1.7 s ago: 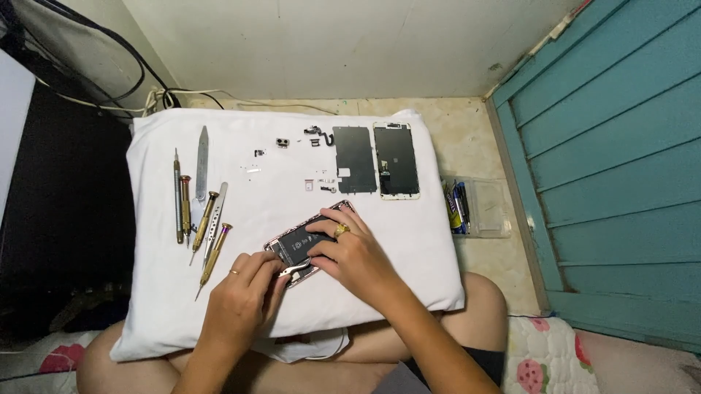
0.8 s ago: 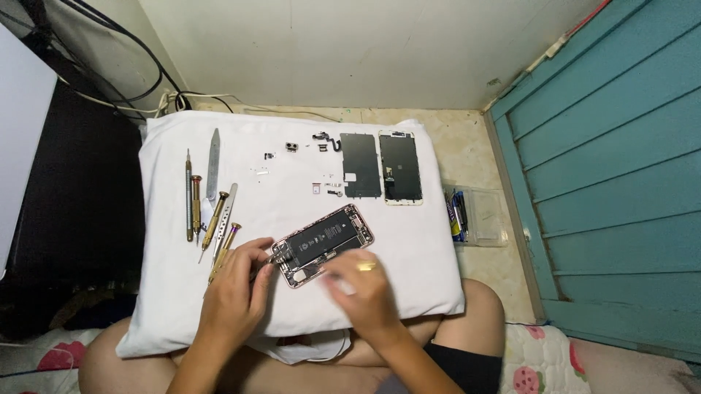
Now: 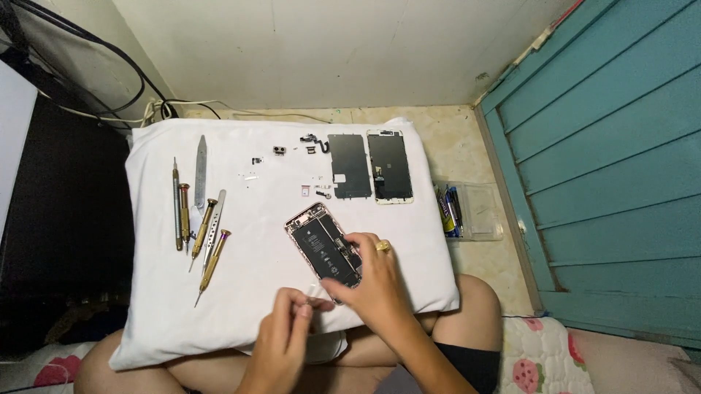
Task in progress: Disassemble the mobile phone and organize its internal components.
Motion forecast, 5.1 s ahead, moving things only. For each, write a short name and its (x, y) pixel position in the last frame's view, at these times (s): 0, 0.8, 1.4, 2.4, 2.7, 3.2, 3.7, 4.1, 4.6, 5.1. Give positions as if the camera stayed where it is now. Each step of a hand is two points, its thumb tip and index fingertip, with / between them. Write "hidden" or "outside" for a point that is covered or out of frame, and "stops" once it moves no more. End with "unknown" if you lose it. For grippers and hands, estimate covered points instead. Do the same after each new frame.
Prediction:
opened pink phone body with battery: (326, 251) (314, 268) (318, 269) (320, 270) (323, 269) (320, 258) stops
curved silver tweezers: (311, 304) (235, 300) (291, 259) (297, 254) (295, 251) (184, 228) (181, 208) (180, 209) stops
left hand: (305, 306)/(310, 311) (234, 308)/(233, 306) (286, 263)/(285, 262) (286, 267)/(291, 255) (288, 258)/(291, 248) (178, 249)/(177, 216) (204, 226)/(200, 224) (185, 230)/(189, 228) (188, 226)/(186, 227) (212, 232)/(202, 235)
right hand: (325, 282)/(346, 242) (325, 297)/(323, 258) (325, 291)/(322, 258) (326, 291)/(323, 259) (325, 290)/(322, 257) (329, 278)/(325, 245) stops

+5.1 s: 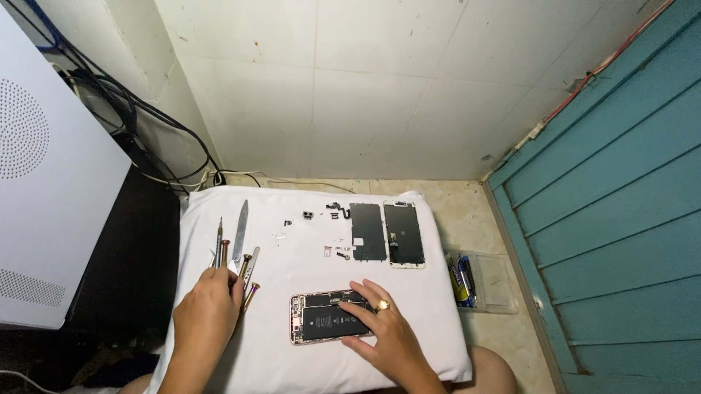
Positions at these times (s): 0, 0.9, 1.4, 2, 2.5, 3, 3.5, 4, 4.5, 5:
curved silver tweezers: (215, 263) (210, 278) (207, 287) stops
gold screwdriver with dark cap: (242, 271) (230, 264) (265, 277) (316, 290) (318, 289) hidden hidden hidden hidden (331, 292)
left hand: (240, 283)/(230, 286) (215, 297)/(224, 292) (276, 297)/(243, 255) (318, 302)/(303, 271) (318, 300)/(305, 271) (324, 310)/(333, 288) (330, 301)/(335, 280) (333, 299)/(340, 281) (331, 298)/(341, 280) (325, 300)/(325, 275)

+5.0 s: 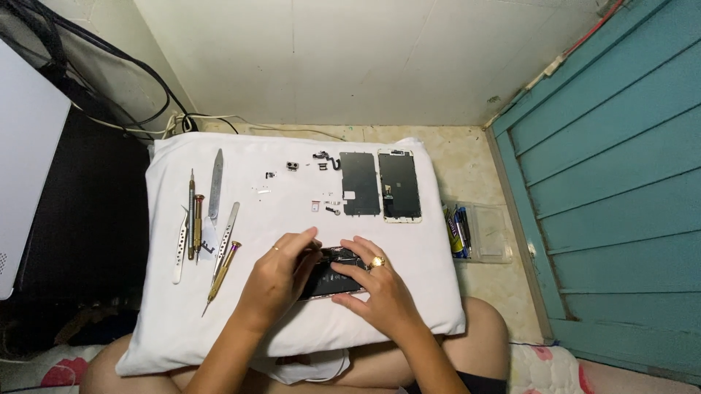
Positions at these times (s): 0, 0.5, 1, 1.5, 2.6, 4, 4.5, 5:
gold screwdriver with dark cap: (318, 252) (227, 204) (236, 190) (320, 232) (293, 232) (282, 214) (240, 250) (256, 252)
left hand: (314, 257)/(313, 231) (233, 205)/(226, 200) (238, 187)/(234, 187) (322, 249)/(309, 218) (295, 239)/(279, 215) (273, 203)/(262, 181) (245, 262)/(228, 243) (261, 261)/(238, 246)
right hand: (332, 296)/(333, 268) (333, 296)/(333, 264) (334, 295)/(335, 265) (334, 293)/(334, 266) (332, 293)/(333, 265) (335, 246)/(339, 245) (308, 295)/(307, 255) (295, 294)/(283, 272)

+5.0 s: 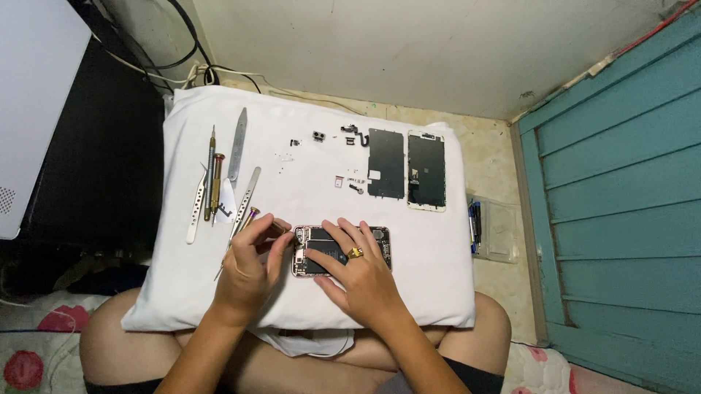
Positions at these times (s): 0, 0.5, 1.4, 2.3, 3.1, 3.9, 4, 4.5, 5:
gold screwdriver with dark cap: (283, 229) hidden hidden hidden (292, 239) (237, 195) (235, 187) (249, 154) (265, 215)
left hand: (286, 238)/(265, 220) (296, 243)/(286, 232) (326, 249)/(331, 240) (304, 241)/(299, 235) (284, 252)/(287, 236) (244, 198)/(234, 186) (240, 186)/(234, 180) (256, 154)/(249, 151) (271, 214)/(265, 213)
right hand: (315, 275)/(306, 252) (316, 273)/(307, 250) (320, 276)/(321, 245) (321, 277)/(325, 250) (320, 277)/(325, 255) (320, 271)/(328, 252) (319, 272)/(329, 251) (319, 271)/(329, 249) (321, 272)/(332, 244)

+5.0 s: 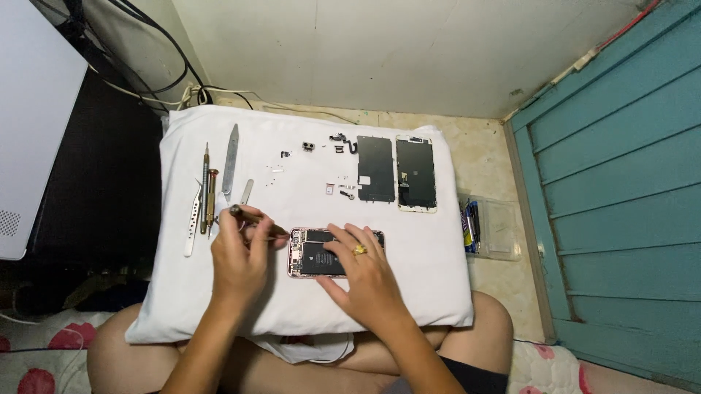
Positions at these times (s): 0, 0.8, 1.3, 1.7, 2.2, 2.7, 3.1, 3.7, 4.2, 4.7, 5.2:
gold screwdriver with dark cap: (259, 223) (267, 235) (273, 229) (271, 227) (265, 222) (273, 215) (278, 213) hidden hidden (292, 214) (279, 204)
left hand: (265, 221)/(258, 221) (270, 235)/(265, 228) (275, 226)/(270, 222) (274, 226)/(269, 222) (270, 224)/(265, 215) (279, 222)/(250, 202) (284, 219)/(260, 201) (304, 224)/(302, 210) (302, 218)/(305, 207) (295, 223)/(286, 200) (285, 214)/(263, 181)
right hand: (317, 276)/(326, 249) (309, 275)/(303, 260) (306, 273)/(306, 261) (306, 271)/(304, 259) (320, 276)/(324, 245) (317, 275)/(336, 257) stops

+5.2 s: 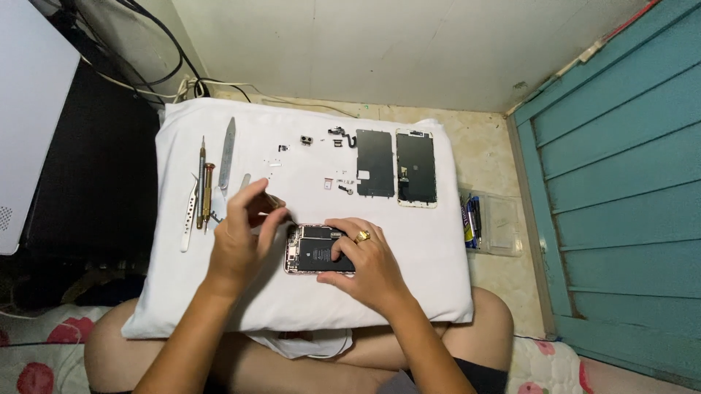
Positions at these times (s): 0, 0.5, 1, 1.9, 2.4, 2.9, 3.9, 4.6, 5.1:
gold screwdriver with dark cap: (276, 204) (285, 210) (291, 215) (278, 212) (230, 168) (226, 157) (263, 233) (263, 238) (244, 228)
left hand: (282, 214)/(259, 180) (289, 220)/(277, 190) (292, 224)/(288, 195) (279, 223)/(268, 193) (238, 171)/(230, 163) (233, 156)/(224, 149) (263, 234)/(254, 225) (265, 241)/(257, 228) (245, 230)/(255, 229)
right hand: (315, 278)/(337, 259) (314, 278)/(337, 260) (314, 279)/(337, 260) (316, 279)/(338, 261) (316, 278)/(338, 260) (318, 278)/(340, 260) (314, 274)/(305, 262) (318, 239)/(317, 228) (319, 240)/(317, 227)

